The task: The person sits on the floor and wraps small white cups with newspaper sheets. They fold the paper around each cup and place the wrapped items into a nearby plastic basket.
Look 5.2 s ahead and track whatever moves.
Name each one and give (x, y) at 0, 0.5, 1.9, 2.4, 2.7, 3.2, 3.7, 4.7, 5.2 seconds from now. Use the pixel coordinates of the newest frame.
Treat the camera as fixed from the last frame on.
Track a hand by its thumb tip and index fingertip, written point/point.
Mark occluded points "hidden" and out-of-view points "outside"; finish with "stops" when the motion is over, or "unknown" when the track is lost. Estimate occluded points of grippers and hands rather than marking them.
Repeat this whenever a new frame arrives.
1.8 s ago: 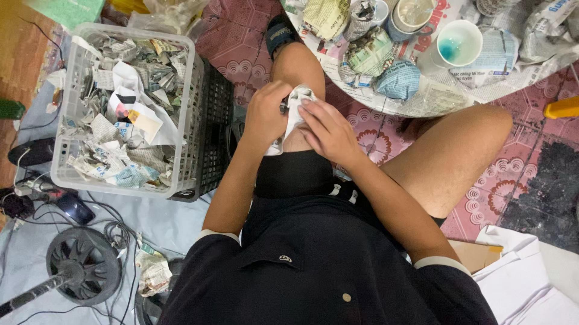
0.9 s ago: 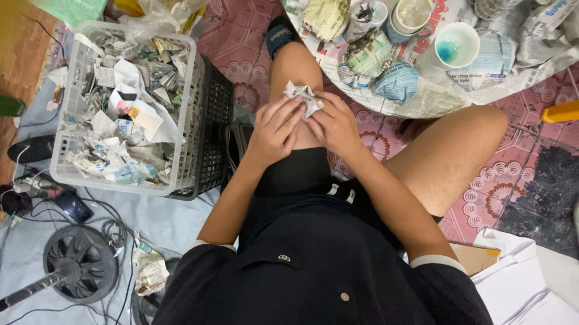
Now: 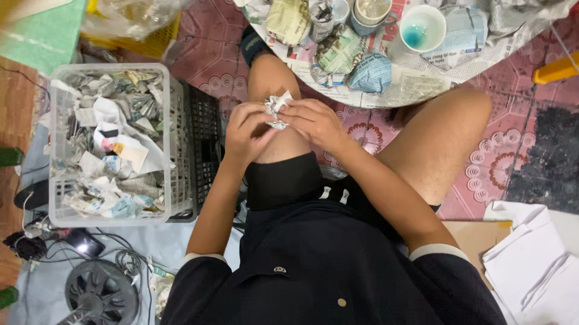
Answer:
small newspaper-wrapped cup: (278, 110) (362, 60) (375, 48) stops
newspaper sheet with colour photo: hidden hidden hidden hidden (138, 132) (133, 140) (352, 119) (345, 117) (362, 116)
left hand: (277, 127)/(271, 117) (359, 116)/(365, 90) (185, 151)/(183, 141) (161, 145)/(162, 140) (158, 139)/(145, 130) (128, 142)/(123, 141) (338, 121)/(335, 104) (340, 121)/(345, 96) (349, 128)/(339, 96)
right hand: (288, 122)/(279, 113) (357, 68)/(359, 56) (227, 178)/(208, 168) (217, 205)/(203, 200) (219, 200)/(206, 192) (207, 184)/(199, 164) (358, 128)/(353, 123) (364, 123)/(361, 120) (376, 113)/(371, 118)

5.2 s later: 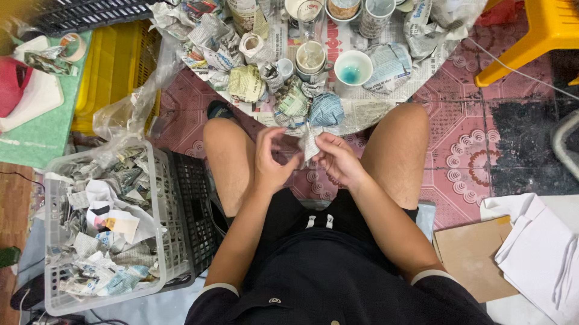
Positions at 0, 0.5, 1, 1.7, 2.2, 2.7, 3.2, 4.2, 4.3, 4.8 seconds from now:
newspaper sheet with colour photo: (309, 144) (303, 154) (310, 148) (300, 157) (295, 141) (255, 140) (242, 169) (242, 153) stops
white cup with blue inside: (353, 69) (353, 69) (353, 69) (353, 69) (353, 69) (353, 69) (353, 69) (344, 84) (344, 84) (295, 121)
left hand: (297, 156)/(281, 132) (292, 160)/(298, 153) (282, 144)/(277, 133) (312, 170)/(307, 153) (260, 141)/(266, 132) (214, 175)/(216, 162) (204, 212)/(204, 211) (277, 169)/(270, 153) (275, 166)/(266, 154) (274, 176)/(270, 172)
right hand: (320, 140)/(317, 145) (319, 145)/(315, 149) (342, 129)/(327, 130) (308, 158)/(311, 138) (339, 127)/(349, 119) (315, 159)/(321, 137) (284, 167)/(285, 161) (326, 96)/(341, 52) (328, 94)/(341, 55) (277, 141)/(290, 87)

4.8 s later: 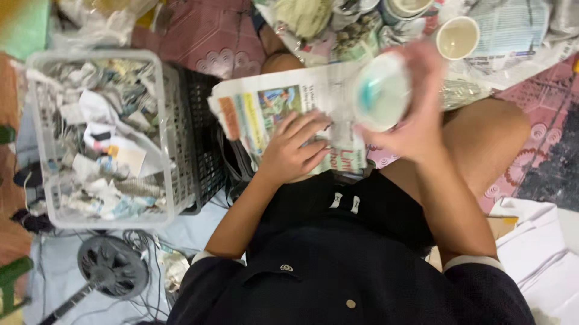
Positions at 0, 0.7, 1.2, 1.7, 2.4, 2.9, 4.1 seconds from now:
newspaper sheet with colour photo: (291, 113) (282, 105) (300, 119) (293, 134) (293, 143) (274, 146) (262, 148)
white cup with blue inside: (382, 92) (296, 122) (287, 122) (292, 125) (285, 129) (273, 132) (274, 142)
left hand: (324, 153)/(321, 147) (227, 97)/(232, 93) (294, 167)/(289, 149) (290, 155)/(289, 142) (282, 123)/(283, 111) (276, 118)/(275, 105) (274, 190)/(263, 170)
right hand: (356, 123)/(414, 49) (292, 154)/(286, 105) (305, 155)/(311, 91) (315, 147)/(295, 134) (338, 143)/(335, 120) (290, 159)/(283, 139) (284, 169)/(270, 156)

